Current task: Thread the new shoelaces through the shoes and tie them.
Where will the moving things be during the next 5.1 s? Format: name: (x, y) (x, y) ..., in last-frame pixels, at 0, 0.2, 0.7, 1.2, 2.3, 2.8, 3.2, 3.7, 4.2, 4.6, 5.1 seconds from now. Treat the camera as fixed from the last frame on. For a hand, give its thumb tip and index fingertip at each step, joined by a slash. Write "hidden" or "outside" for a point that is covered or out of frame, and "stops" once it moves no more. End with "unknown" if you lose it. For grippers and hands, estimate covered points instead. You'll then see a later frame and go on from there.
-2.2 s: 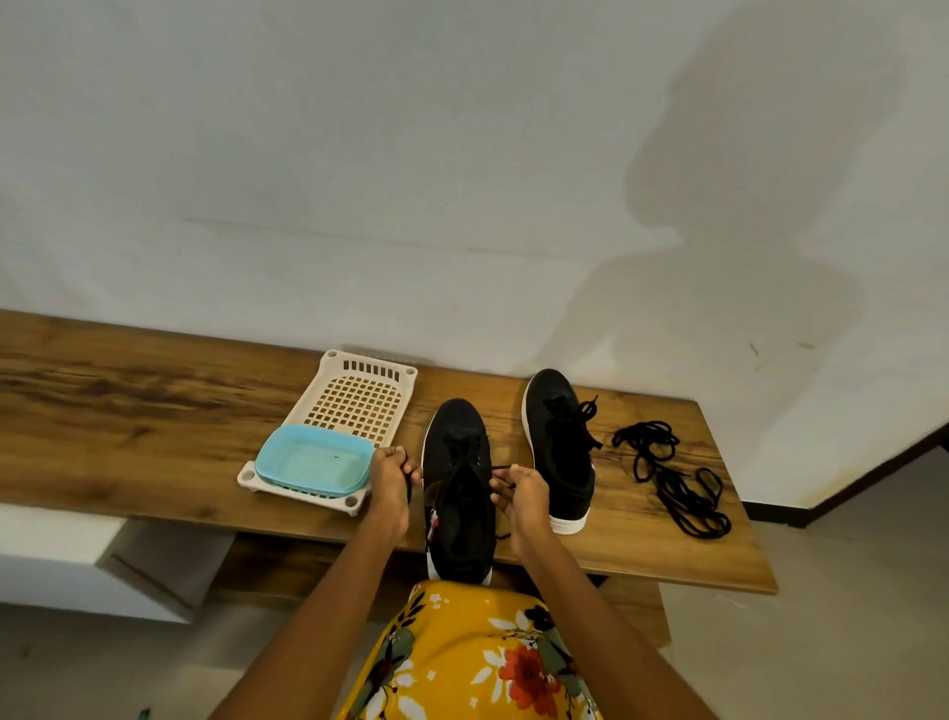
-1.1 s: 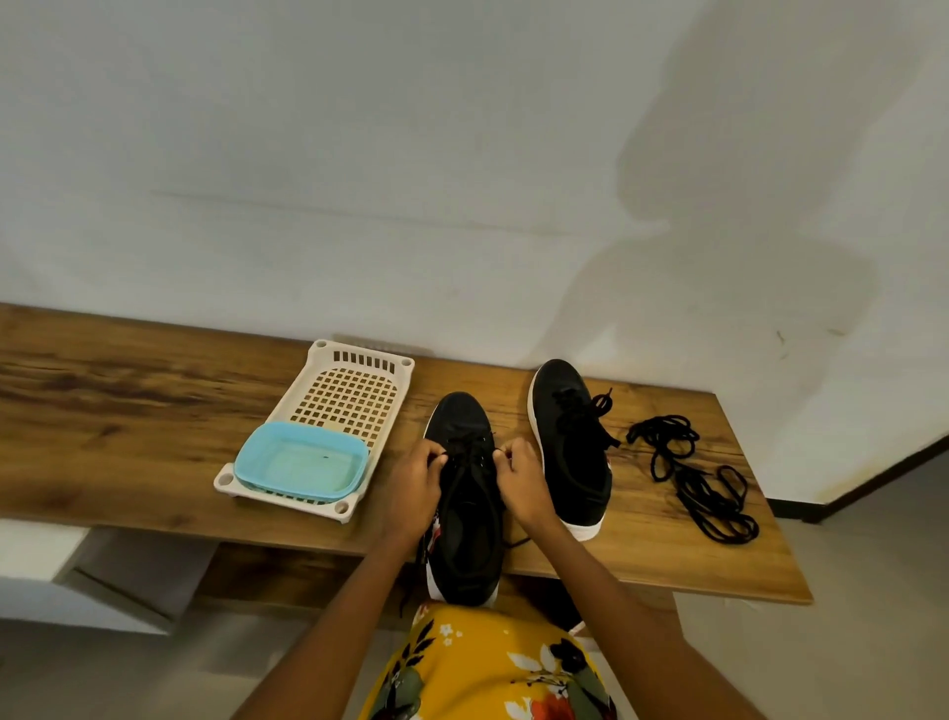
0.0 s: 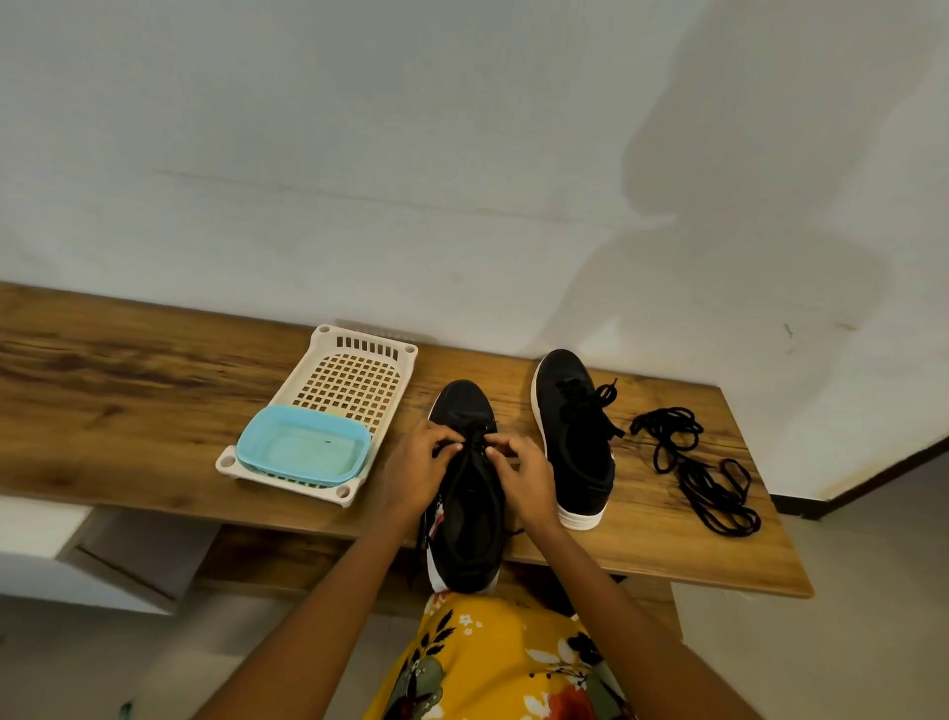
left hand: (458, 442)/(464, 438) (445, 439)/(448, 444) (442, 456)/(450, 443) (440, 447)/(445, 444) (448, 455)/(459, 448) (448, 468)/(453, 463) (455, 461)/(466, 453) (444, 456)/(454, 454) (447, 455)/(458, 456) (435, 451)/(445, 458) (449, 454)/(459, 454)
right hand: (490, 448)/(486, 437) (485, 448)/(480, 438) (492, 443)/(493, 452) (502, 445)/(499, 452) (491, 471)/(484, 463) (532, 474)/(527, 485) (510, 449)/(503, 462) (485, 456)/(488, 466) (500, 461)/(495, 466) (513, 462)/(510, 473) (519, 472)/(519, 475)

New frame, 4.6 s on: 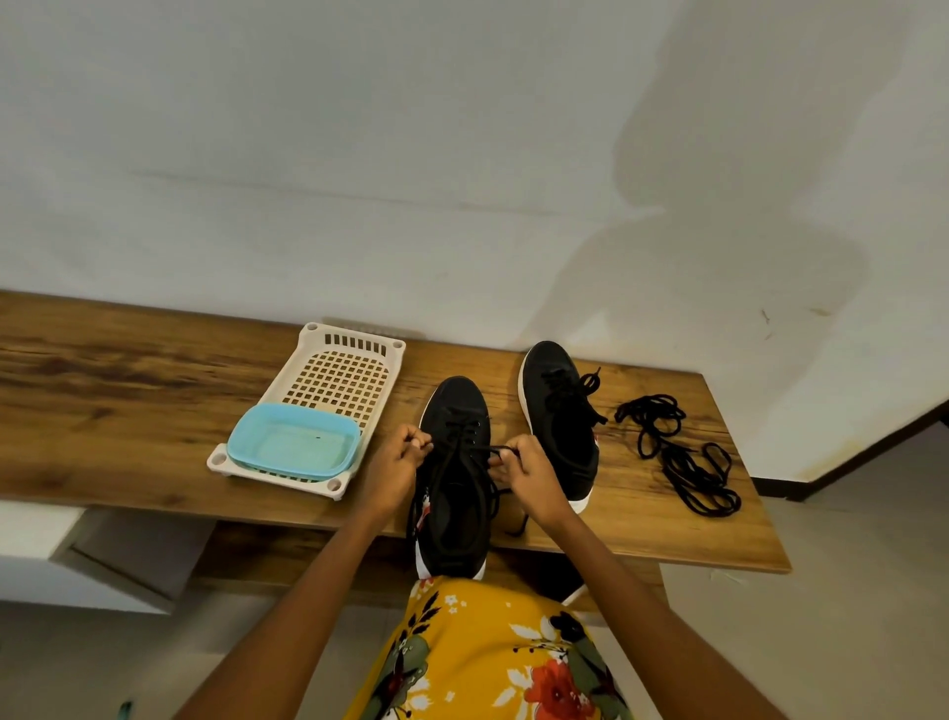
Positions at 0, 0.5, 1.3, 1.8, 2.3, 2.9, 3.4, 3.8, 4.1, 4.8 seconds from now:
black shoelace: (461, 448) (462, 448) (463, 452) (446, 458) (452, 452) (483, 373) (498, 364) (478, 384) (471, 357) (457, 474)
left hand: (422, 441)/(432, 447) (436, 444)/(446, 443) (434, 458)/(443, 456) (330, 446)/(343, 432) (360, 402)/(369, 407) (485, 185)/(497, 196) (447, 172)/(499, 242) (484, 283)/(509, 286) (496, 256)/(511, 259) (423, 447)/(441, 443)
right hand: (499, 449)/(496, 460) (505, 459)/(504, 462) (479, 469)/(489, 453) (511, 469)/(515, 480) (511, 449)/(532, 479) (485, 275)/(464, 267) (499, 253)/(485, 277) (506, 294)/(503, 292) (518, 233)/(518, 235) (527, 406)/(503, 414)

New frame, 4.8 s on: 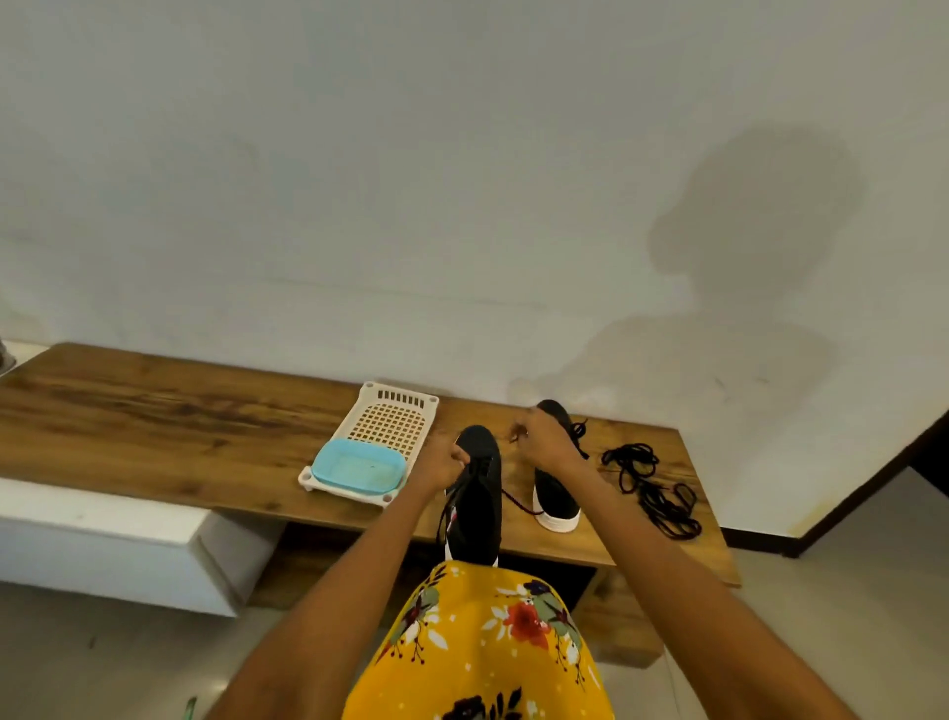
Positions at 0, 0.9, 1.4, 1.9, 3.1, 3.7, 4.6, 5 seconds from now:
black shoelace: (477, 484) (481, 449) (492, 413) (490, 427) (481, 474) (481, 471) (481, 475) (482, 480)
left hand: (455, 465)/(467, 464) (454, 423)/(459, 431) (509, 326)/(491, 356) (487, 377)/(502, 387) (445, 461)/(449, 460) (451, 466)/(448, 467) (473, 478)/(469, 472) (460, 474)/(458, 478)
right hand: (525, 437)/(509, 443) (516, 403)/(509, 419) (487, 383)/(476, 374) (511, 397)/(492, 397) (554, 458)/(549, 440) (518, 468)/(524, 477) (494, 484)/(497, 489) (510, 487)/(516, 495)

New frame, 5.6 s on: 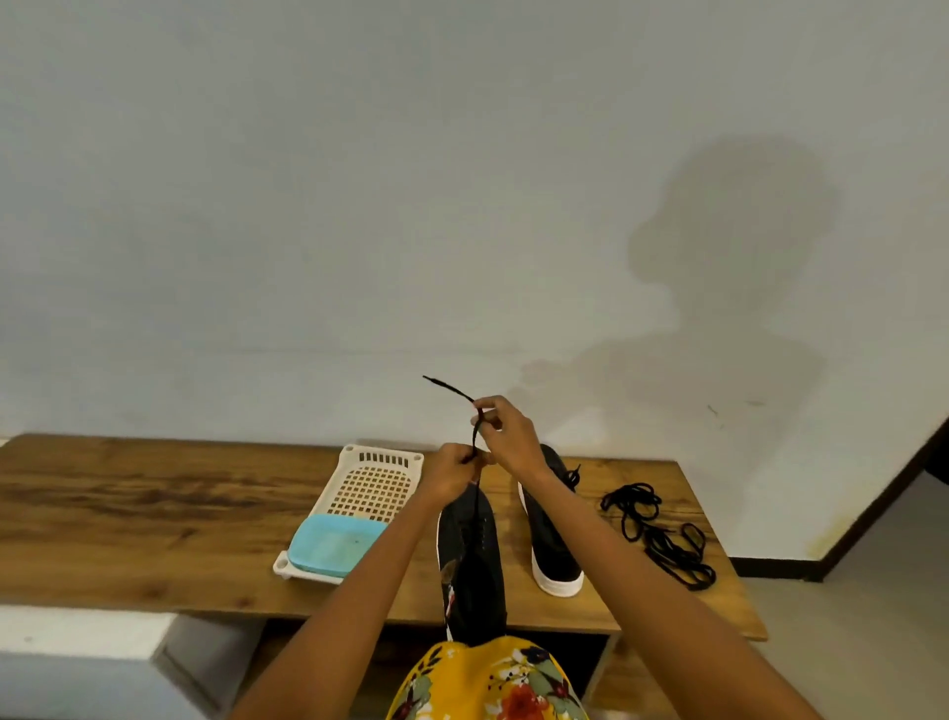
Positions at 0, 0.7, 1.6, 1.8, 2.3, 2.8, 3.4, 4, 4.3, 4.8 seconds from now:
black shoelace: (473, 460) (453, 489) (467, 483) (474, 484) (471, 488) (472, 482) (475, 543) stops
left hand: (483, 456)/(486, 476) (452, 452)/(470, 449) (459, 421)/(474, 413) (458, 413)/(466, 420) (460, 477)/(472, 486) (457, 426)/(471, 441) (416, 521)/(408, 517) (471, 543)/(470, 537) stops
right hand: (483, 423)/(475, 409) (463, 471)/(468, 470) (455, 461)/(452, 471) (460, 456)/(464, 476) (465, 469)/(475, 482) (466, 461)/(470, 460) (553, 507)/(551, 504) (478, 547)/(487, 549) (486, 528)/(490, 531) (486, 524)/(490, 528)

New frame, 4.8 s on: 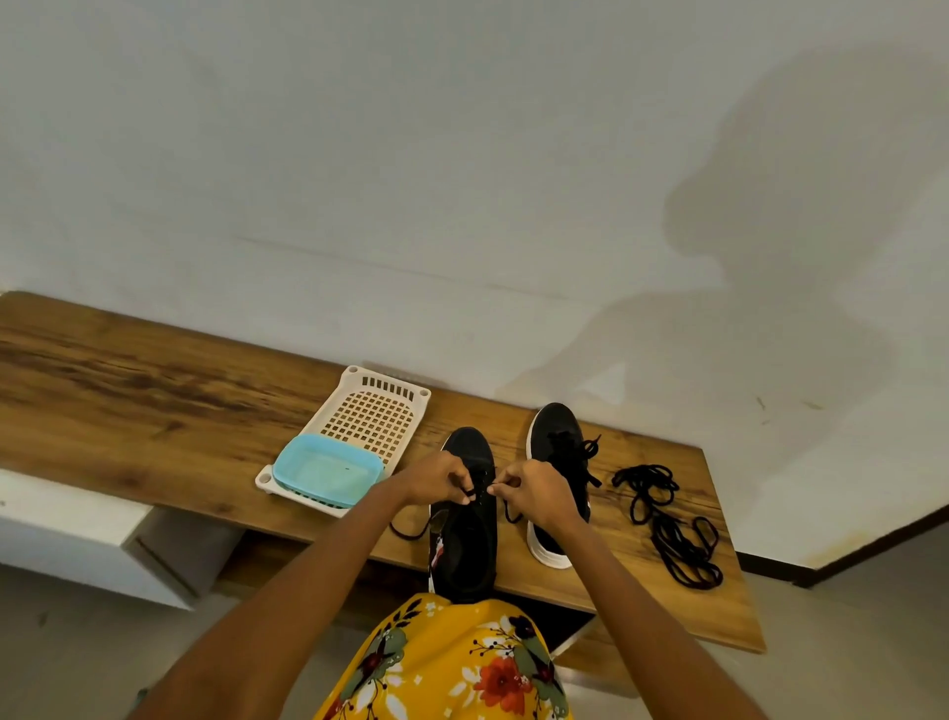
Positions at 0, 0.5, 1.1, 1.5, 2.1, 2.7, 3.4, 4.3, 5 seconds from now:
left hand: (463, 500)/(469, 492) (446, 501)/(470, 502) (472, 498)/(473, 499) (474, 495)/(473, 503) (479, 496)/(479, 498) (478, 494)/(479, 501) (478, 497)/(484, 495) (488, 492)/(487, 491) (484, 493)/(489, 487)
right hand: (489, 485)/(493, 488) (495, 487)/(500, 492) (587, 424)/(579, 439) (485, 512)/(498, 484) (530, 441)/(523, 463) (486, 502)/(485, 496) (490, 485)/(479, 488) (498, 517)/(494, 522) (495, 496)/(485, 486)

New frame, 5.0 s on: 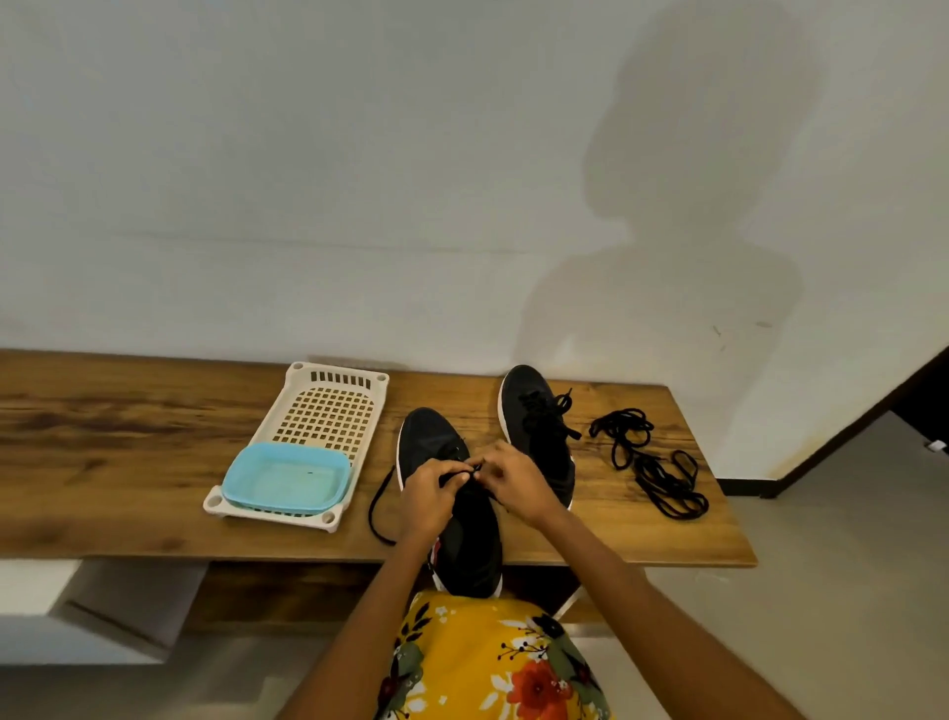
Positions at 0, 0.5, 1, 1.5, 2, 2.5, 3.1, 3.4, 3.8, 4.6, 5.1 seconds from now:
right hand: (476, 470)/(463, 462) (497, 451)/(495, 447) (463, 475)/(463, 482) (469, 486)/(473, 493) (495, 488)/(500, 487) (477, 481)/(474, 482) (501, 455)/(500, 460) (483, 508)/(477, 493) (486, 503)/(488, 509) (493, 495)/(488, 503) (463, 502)/(456, 480)

